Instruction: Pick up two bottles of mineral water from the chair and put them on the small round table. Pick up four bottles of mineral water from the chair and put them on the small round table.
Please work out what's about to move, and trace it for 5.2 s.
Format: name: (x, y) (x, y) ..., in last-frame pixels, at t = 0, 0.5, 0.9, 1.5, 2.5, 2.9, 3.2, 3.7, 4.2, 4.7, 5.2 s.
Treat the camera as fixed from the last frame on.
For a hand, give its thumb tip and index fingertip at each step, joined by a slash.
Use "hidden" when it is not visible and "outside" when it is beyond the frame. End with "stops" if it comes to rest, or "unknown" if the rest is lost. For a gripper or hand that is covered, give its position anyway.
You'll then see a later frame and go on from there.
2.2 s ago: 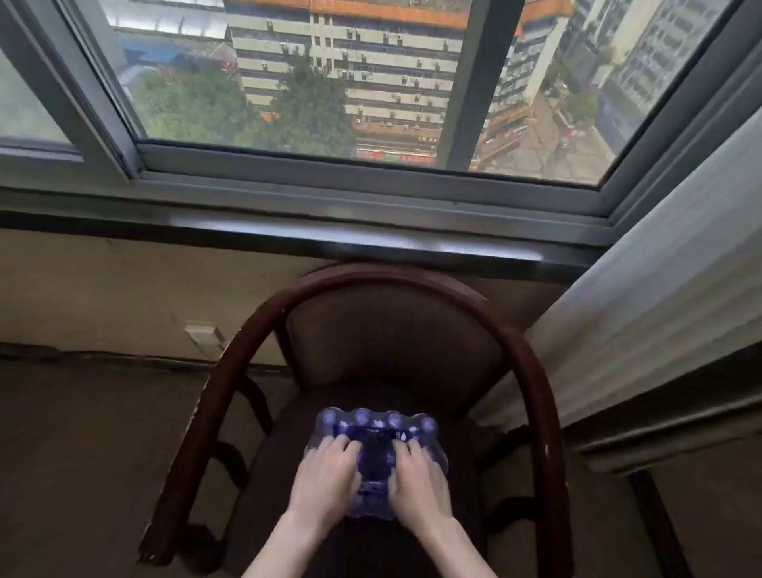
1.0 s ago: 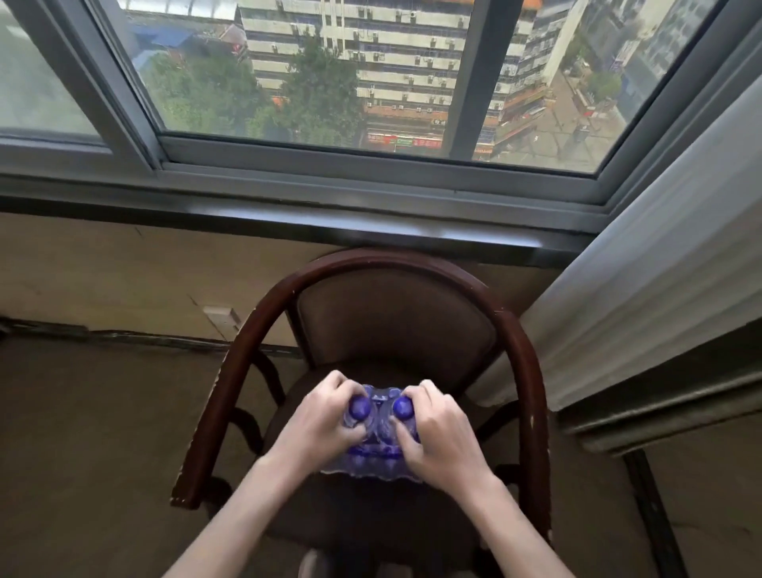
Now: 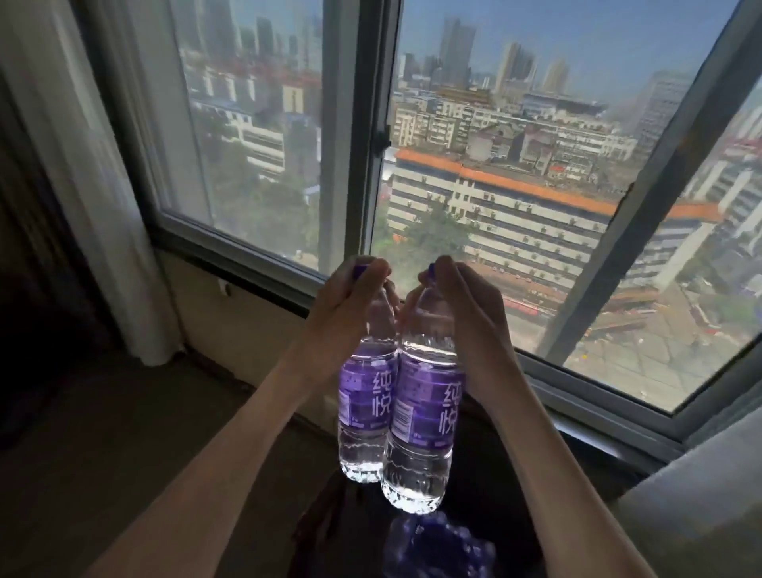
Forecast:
water bottle with purple label: (367, 381) outside outside outside outside outside outside outside outside hidden hidden
water bottle with purple label: (425, 396) outside outside outside outside outside outside outside outside hidden hidden
left hand: (386, 267)/(393, 276) outside outside outside outside outside outside outside outside (164, 303)/(181, 296) (322, 423)/(338, 423)
right hand: (440, 260)/(418, 282) outside outside outside outside outside outside outside outside (173, 293)/(192, 288) (334, 463)/(357, 465)

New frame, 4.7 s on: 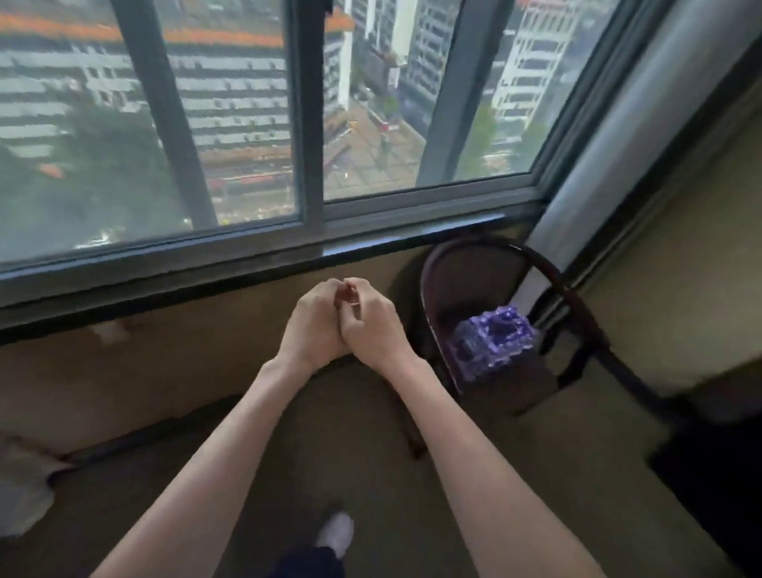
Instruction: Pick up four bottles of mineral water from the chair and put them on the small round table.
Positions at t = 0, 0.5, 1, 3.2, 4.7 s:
left hand: (360, 318)/(355, 300) (517, 292)/(522, 283) (522, 295)/(514, 289) (495, 334)/(490, 339) (487, 256)/(472, 266)
right hand: (345, 304)/(341, 288) (547, 301)/(545, 294) (564, 300)/(559, 300) (510, 333)/(506, 323) (487, 259)/(495, 248)

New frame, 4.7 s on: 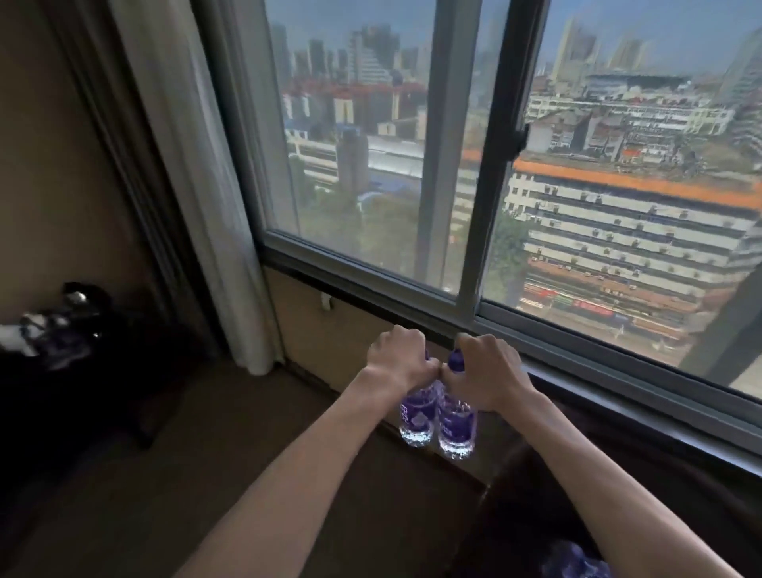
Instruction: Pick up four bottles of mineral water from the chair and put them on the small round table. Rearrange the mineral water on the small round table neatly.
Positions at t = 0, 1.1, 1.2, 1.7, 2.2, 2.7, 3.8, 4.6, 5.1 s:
water bottle with purple label: (50, 346) (50, 346) (50, 346) (50, 346) (50, 346) (50, 346) (29, 335) outside outside
water bottle with purple label: (418, 408) (11, 316) (9, 318) (28, 331) (36, 342) (32, 346) stops
water bottle with purple label: (457, 412) (36, 302) (33, 303) (50, 327) (54, 340) stops
left hand: (435, 359)/(420, 359) (0, 283)/outside (3, 286)/outside (17, 310)/(12, 312) (26, 325)/(21, 326) (27, 329)/(18, 328) (16, 333)/(5, 329) outside outside
right hand: (440, 366)/(461, 366) (12, 281)/(14, 271) (10, 286)/(12, 276) (31, 314)/(34, 310) (38, 327)/(40, 326) (34, 326)/(35, 324) (12, 312)/(3, 311) (69, 313)/(52, 316) (58, 331)/(45, 325)

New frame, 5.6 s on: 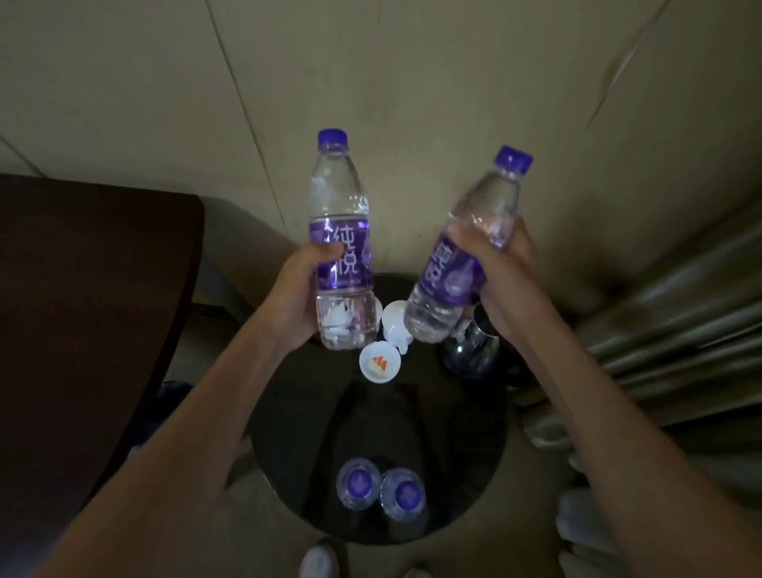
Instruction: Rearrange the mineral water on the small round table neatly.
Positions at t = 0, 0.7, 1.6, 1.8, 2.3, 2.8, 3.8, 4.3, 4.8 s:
water bottle with purple label: (341, 245) (342, 210) (349, 250) (348, 249) (349, 250) (346, 253) (346, 253) (345, 254) (349, 262)
water bottle with purple label: (464, 250) (393, 210) (378, 250) (380, 252) (379, 255) (377, 257) (376, 256) (375, 257) (377, 265)
left hand: (343, 253)/(356, 244) (349, 227)/(351, 208) (351, 269)/(349, 242) (350, 268)/(349, 241) (349, 271)/(353, 238) (348, 277)/(350, 251) (341, 277)/(344, 254) (338, 276)/(344, 252) (308, 287)/(311, 248)
right hand: (447, 234)/(468, 213) (385, 199)/(389, 192) (363, 251)/(389, 238) (362, 261)/(380, 235) (366, 273)/(373, 245) (373, 282)/(378, 255) (373, 280)/(376, 254) (373, 282)/(375, 256) (409, 278)/(410, 244)

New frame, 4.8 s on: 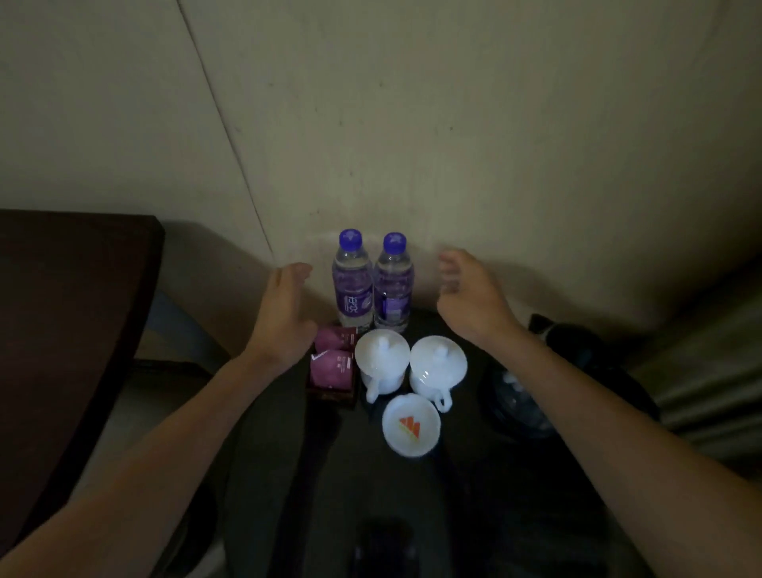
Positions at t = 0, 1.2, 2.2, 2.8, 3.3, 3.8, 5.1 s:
water bottle with purple label: hidden outside (496, 141) (463, 259) (448, 285) (445, 288) (438, 294)
water bottle with purple label: hidden outside (577, 159) (496, 281) (479, 294) (483, 296) (483, 302)
left hand: (305, 324)/(308, 270) outside (551, 73)/(495, 92) (474, 267)/(461, 239) (450, 299)/(445, 260) (456, 271)/(445, 248) (430, 272)/(447, 253)
right hand: (445, 301)/(441, 257) outside (565, 118)/(565, 124) (486, 294)/(494, 275) (472, 310)/(471, 281) (471, 274)/(479, 259) (480, 283)/(479, 263)

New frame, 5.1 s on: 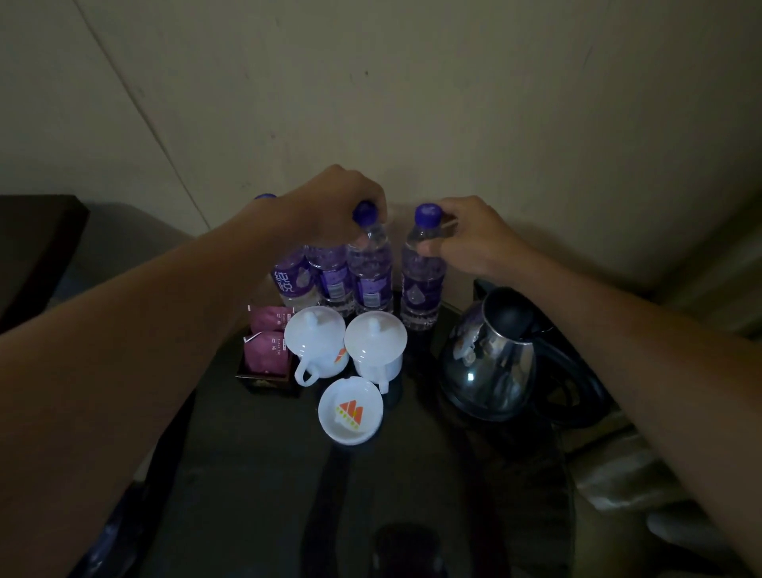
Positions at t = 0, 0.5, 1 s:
right hand: (416, 247)/(416, 226) (417, 240)/(420, 216) (413, 236)/(406, 211)

